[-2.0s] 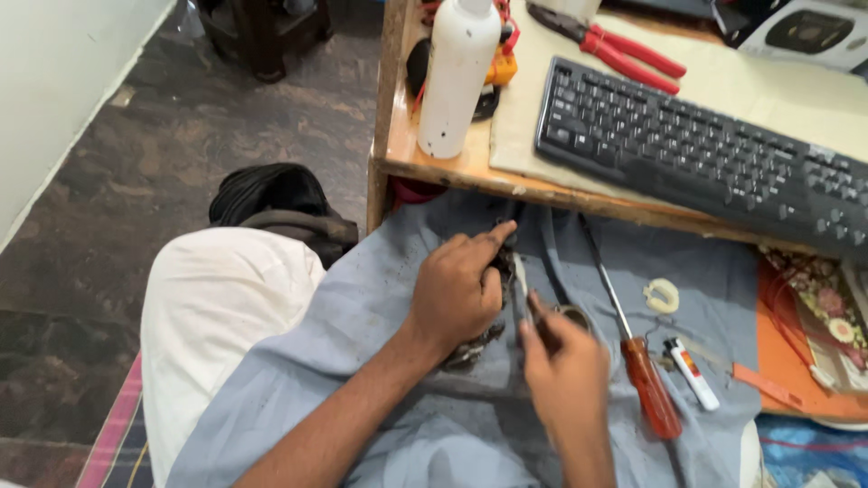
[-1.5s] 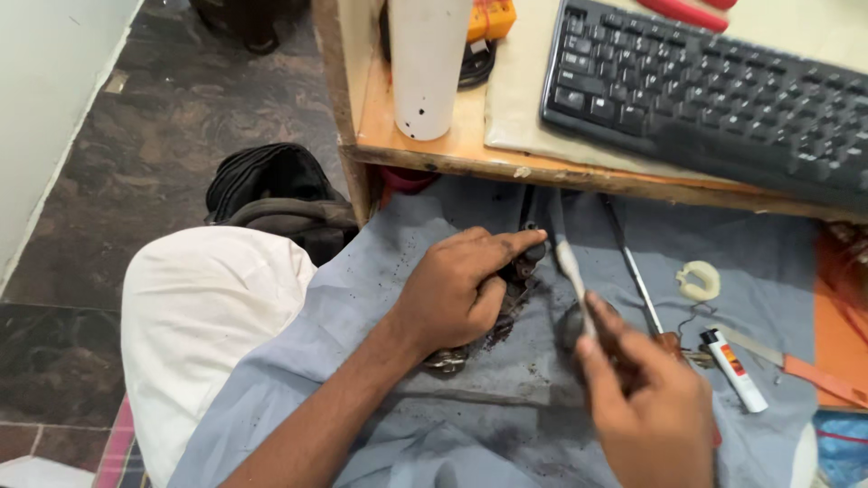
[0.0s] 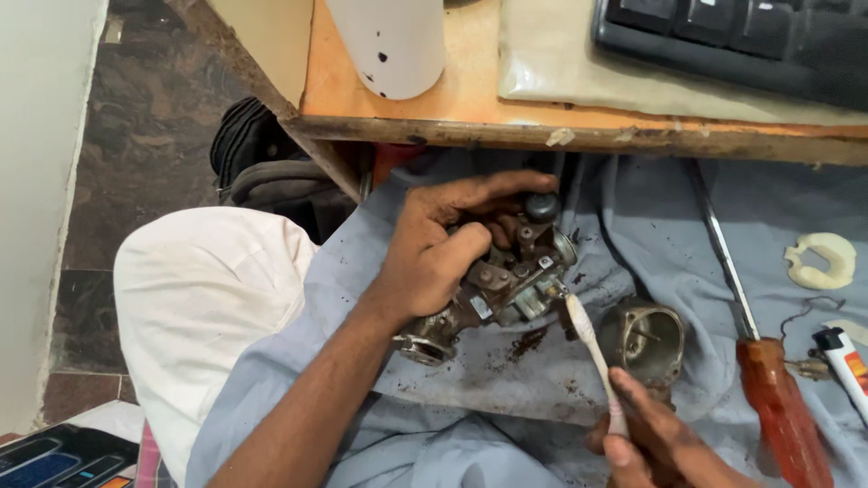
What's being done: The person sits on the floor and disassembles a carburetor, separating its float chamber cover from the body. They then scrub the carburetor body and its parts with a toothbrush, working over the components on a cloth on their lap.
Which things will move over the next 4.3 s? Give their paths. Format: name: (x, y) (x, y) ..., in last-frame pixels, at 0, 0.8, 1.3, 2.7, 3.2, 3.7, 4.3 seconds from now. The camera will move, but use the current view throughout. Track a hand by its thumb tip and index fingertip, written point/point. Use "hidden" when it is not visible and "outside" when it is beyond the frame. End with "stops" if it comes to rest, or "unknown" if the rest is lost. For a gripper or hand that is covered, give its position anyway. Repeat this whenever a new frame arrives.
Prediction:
pink and white toothbrush: (609, 390) (521, 377) (581, 347) (552, 379) (612, 379) (590, 368) (582, 364)
right hand: (615, 422)/(618, 372) (526, 405)/(545, 348) (567, 384)/(583, 332) (558, 415)/(558, 373) (608, 409)/(609, 360) (607, 434)/(603, 384) (589, 405)/(583, 373)

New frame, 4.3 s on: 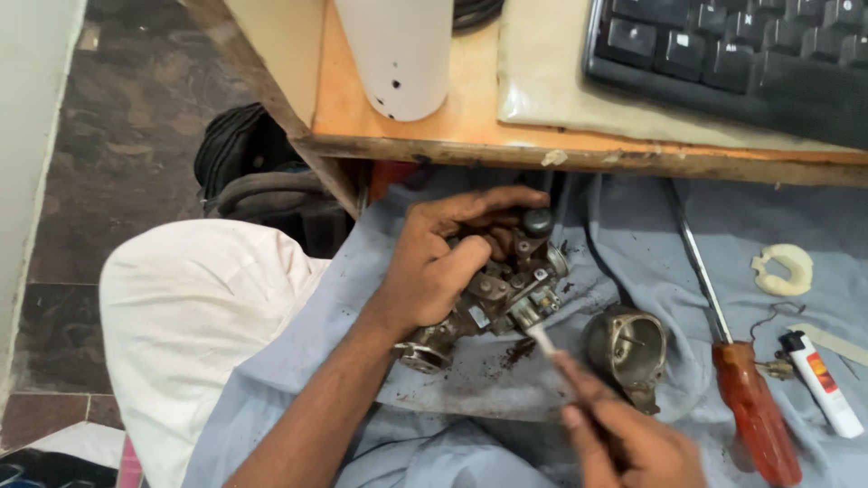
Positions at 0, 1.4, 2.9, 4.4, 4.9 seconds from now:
metal carburetor body: (488, 293) (477, 244) (471, 242) hidden hidden
pink and white toothbrush: (567, 371) (758, 248) (803, 228) hidden hidden
left hand: (483, 250)/(538, 201) (470, 199)/(494, 152) (464, 197)/(489, 152) unknown
right hand: (575, 411)/(568, 380) (762, 262)/(761, 237) (781, 238)/(810, 233) unknown

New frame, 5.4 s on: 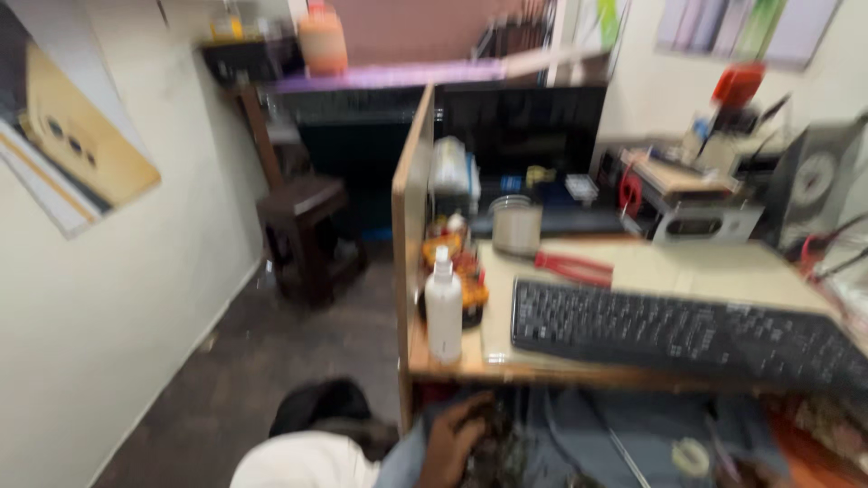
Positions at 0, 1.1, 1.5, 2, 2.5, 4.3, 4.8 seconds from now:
metal carburetor body: (494, 450) (488, 475) (473, 473) (481, 472) (482, 471) hidden (504, 478)
pink and white toothbrush: hidden (584, 484) outside outside outside hidden (640, 456)
left hand: (487, 420)/(495, 394) (475, 440)/(491, 406) (458, 437)/(469, 404) (462, 434)/(475, 407) (466, 433)/(481, 414) unknown

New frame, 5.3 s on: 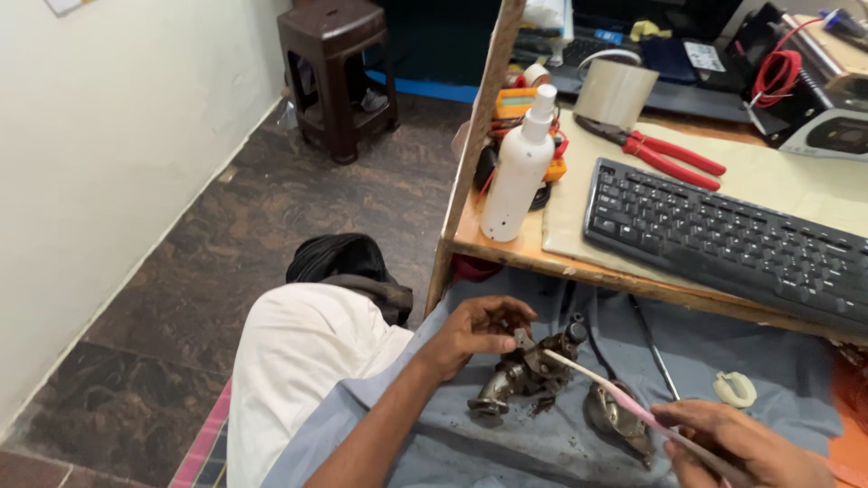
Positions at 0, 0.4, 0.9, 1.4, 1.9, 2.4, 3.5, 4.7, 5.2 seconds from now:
metal carburetor body: (526, 370) (526, 370) (531, 366) (532, 371) (550, 366) (557, 370) (565, 351) (559, 355) (555, 350)
pink and white toothbrush: (627, 400) (580, 410) (664, 423) (618, 392) (798, 432) (696, 440) (654, 419) (608, 382) (621, 380)
left hand: (511, 349)/(528, 317) (528, 366)/(538, 333) (529, 354)/(534, 336) (532, 357)/(539, 342) (565, 401)/(544, 317) (555, 410)/(569, 296) (565, 385)/(540, 347) (562, 387)/(537, 339) (561, 379)/(538, 333)
right hand: (669, 443)/(664, 417) (579, 455)/(597, 416) (649, 434)/(641, 403) (641, 429)/(638, 399) (775, 464)/(762, 427) (757, 444)/(773, 433) (673, 457)/(667, 426) (609, 396)/(603, 368) (643, 422)/(635, 389)

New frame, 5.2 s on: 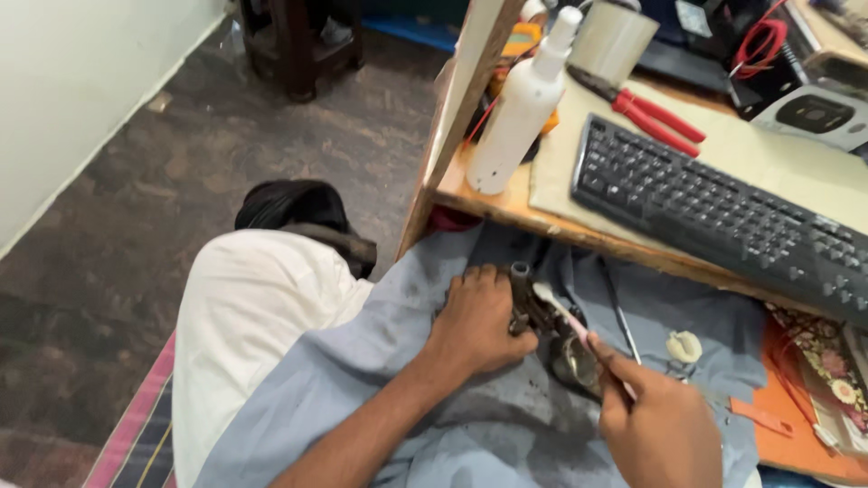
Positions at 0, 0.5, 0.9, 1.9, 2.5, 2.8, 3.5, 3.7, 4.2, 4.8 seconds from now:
metal carburetor body: (523, 306) (528, 319) (525, 318) (520, 306) (514, 301) (512, 295) (509, 291) (508, 287) (507, 295) (509, 300)
pink and white toothbrush: (585, 336) (592, 333) (608, 394) (578, 400) (560, 363) (552, 362) (540, 374) (529, 345) (563, 385) (564, 390)
left hand: (528, 334)/(508, 289) (524, 346)/(508, 264) (524, 351)/(503, 259) (519, 340)/(494, 290) (519, 338)/(491, 288) stops
right hand: (602, 375)/(596, 344) (598, 366)/(596, 342) (622, 432)/(609, 392) (591, 443)/(585, 404) (573, 407)/(578, 377) (558, 395)/(566, 366) (538, 395)/(546, 369) (529, 382)/(537, 361) (570, 419)/(574, 391) (575, 429)/(581, 401)

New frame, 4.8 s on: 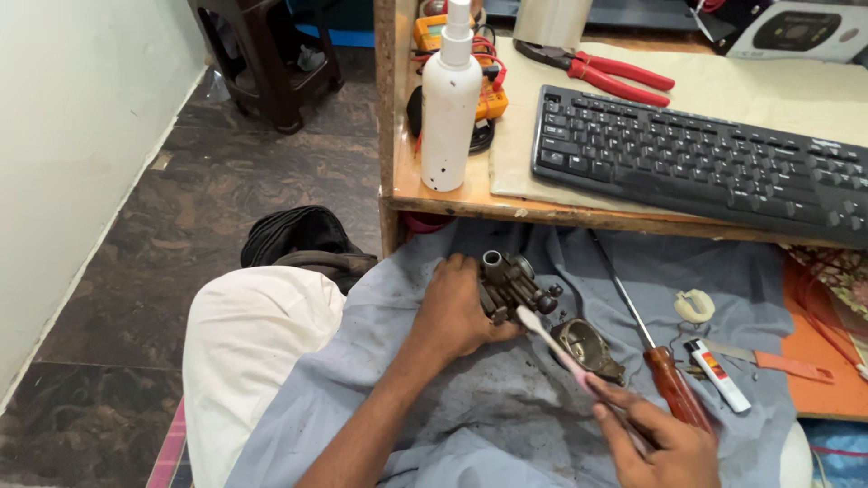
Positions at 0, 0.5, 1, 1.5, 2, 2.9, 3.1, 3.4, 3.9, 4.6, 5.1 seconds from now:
metal carburetor body: (505, 289) (513, 308) (519, 316) (523, 316) (513, 308) (470, 298) (463, 297) (464, 296) (463, 297) (458, 301) (452, 301)
pink and white toothbrush: (578, 371) (580, 353) (567, 339) (575, 320) (651, 372) (571, 360) (546, 359) (578, 347) (628, 353) (626, 337) (624, 336)
left hand: (517, 330)/(478, 281) (520, 334)/(491, 284) (521, 340)/(496, 277) (535, 346)/(499, 279) (531, 345)/(493, 276) (434, 282)/(462, 277) (420, 269)/(463, 266) (425, 255)/(483, 262) (433, 253)/(491, 272) (433, 257)/(489, 282) (426, 256)/(483, 277)
right hand: (596, 410)/(597, 380) (596, 393)/(600, 362) (582, 371)/(584, 343) (584, 346)/(589, 317) (667, 407)/(669, 381) (586, 405)/(590, 369) (558, 405)/(565, 371) (590, 391)/(598, 356) (649, 380)/(657, 355) (646, 361)/(660, 353) (644, 361)/(656, 359)

